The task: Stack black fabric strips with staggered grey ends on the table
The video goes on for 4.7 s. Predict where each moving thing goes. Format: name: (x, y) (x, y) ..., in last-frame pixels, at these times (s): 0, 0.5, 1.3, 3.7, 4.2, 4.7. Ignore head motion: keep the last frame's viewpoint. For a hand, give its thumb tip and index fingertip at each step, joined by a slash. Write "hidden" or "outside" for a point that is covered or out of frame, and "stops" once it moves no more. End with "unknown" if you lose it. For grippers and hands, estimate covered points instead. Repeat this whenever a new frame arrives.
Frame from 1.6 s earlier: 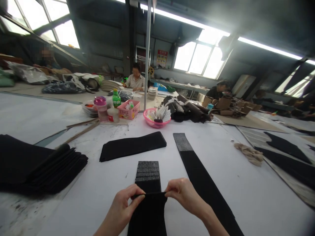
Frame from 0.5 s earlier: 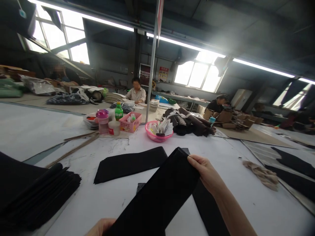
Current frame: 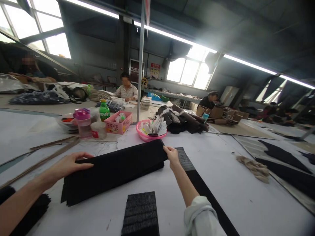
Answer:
joined black fabric strip: (121, 168) (122, 171) (118, 180) stops
black strip with grey end: (209, 197) (209, 197) (209, 197) outside outside outside
black strip with grey end: (140, 229) (140, 229) outside outside stops
right hand: (163, 145)/(162, 149) (158, 153)/(160, 155) outside outside outside outside

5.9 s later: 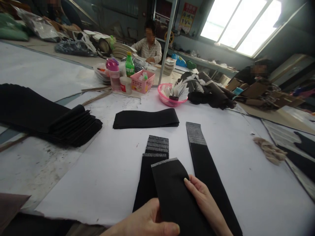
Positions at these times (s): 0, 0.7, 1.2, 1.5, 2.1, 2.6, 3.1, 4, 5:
black strip with grey end: (180, 206) (155, 201) (153, 197) (155, 193) (155, 191) (156, 189) (156, 189) stops
left hand: (182, 229)/(189, 211) outside/(160, 217) (144, 163)/(139, 169) (146, 163)/(140, 172) (145, 159)/(141, 168) stops
right hand: (186, 179)/(182, 182) (165, 164)/(168, 169) (162, 165)/(167, 172) (165, 163)/(168, 170) (165, 160)/(168, 166) stops

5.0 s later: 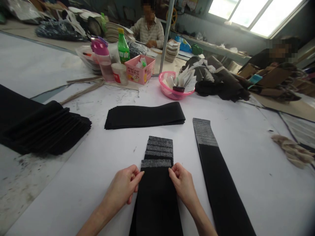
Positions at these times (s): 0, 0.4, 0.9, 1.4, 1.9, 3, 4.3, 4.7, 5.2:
black strip with grey end: (157, 210) (158, 210) (159, 211) (159, 213) (159, 217) (157, 218) stops
left hand: (144, 171)/(138, 183) (144, 171)/(138, 182) (145, 173)/(139, 183) (145, 173)/(139, 183) (146, 177)/(158, 169) (140, 175)/(151, 166) (146, 167)/(149, 164) (146, 168)/(148, 169) (143, 171)/(152, 164)
right hand: (170, 169)/(174, 177) (170, 169)/(174, 176) (172, 170)/(174, 176) (172, 170)/(174, 176) (172, 170)/(173, 176) (178, 173)/(176, 166) (156, 164)/(155, 164) (155, 166)/(155, 167) (157, 167)/(154, 167)

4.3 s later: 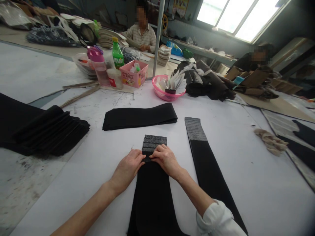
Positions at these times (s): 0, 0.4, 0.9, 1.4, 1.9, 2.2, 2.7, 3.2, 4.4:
left hand: (143, 161)/(146, 159) (143, 162)/(145, 163) (140, 165)/(148, 158) (141, 165)/(148, 160) (145, 164)/(153, 159) (146, 165)/(154, 158) (149, 164)/(158, 157) (151, 164)/(160, 158) unknown
right hand: (152, 158)/(151, 158) (151, 160)/(152, 161) (153, 160)/(150, 161) (157, 160)/(153, 160) (157, 160)/(155, 160) (163, 159)/(161, 160) (163, 160)/(160, 160) (167, 160)/(164, 160) unknown

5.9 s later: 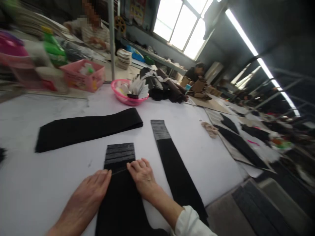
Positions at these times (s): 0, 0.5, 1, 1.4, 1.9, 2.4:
black strip with grey end: (121, 210) (120, 219) (121, 224) (122, 226) (118, 235) outside
left hand: (94, 185)/(107, 174) (87, 189)/(100, 175) (96, 180)/(96, 177) (104, 177)/(99, 178) (108, 184)/(110, 183) (109, 193)/(110, 195)
right hand: (132, 172)/(126, 164) (132, 170)/(124, 164) (130, 170)/(123, 165) (121, 172)/(121, 166) (113, 180)/(117, 180) (130, 188)/(135, 187)

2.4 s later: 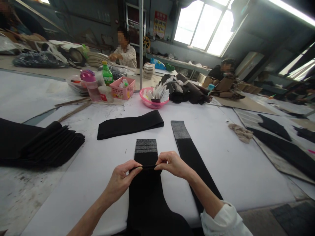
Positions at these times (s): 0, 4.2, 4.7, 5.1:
black strip with grey end: (149, 206) hidden (166, 150) (137, 142)
black strip with grey end: (149, 206) hidden (166, 150) (137, 142)

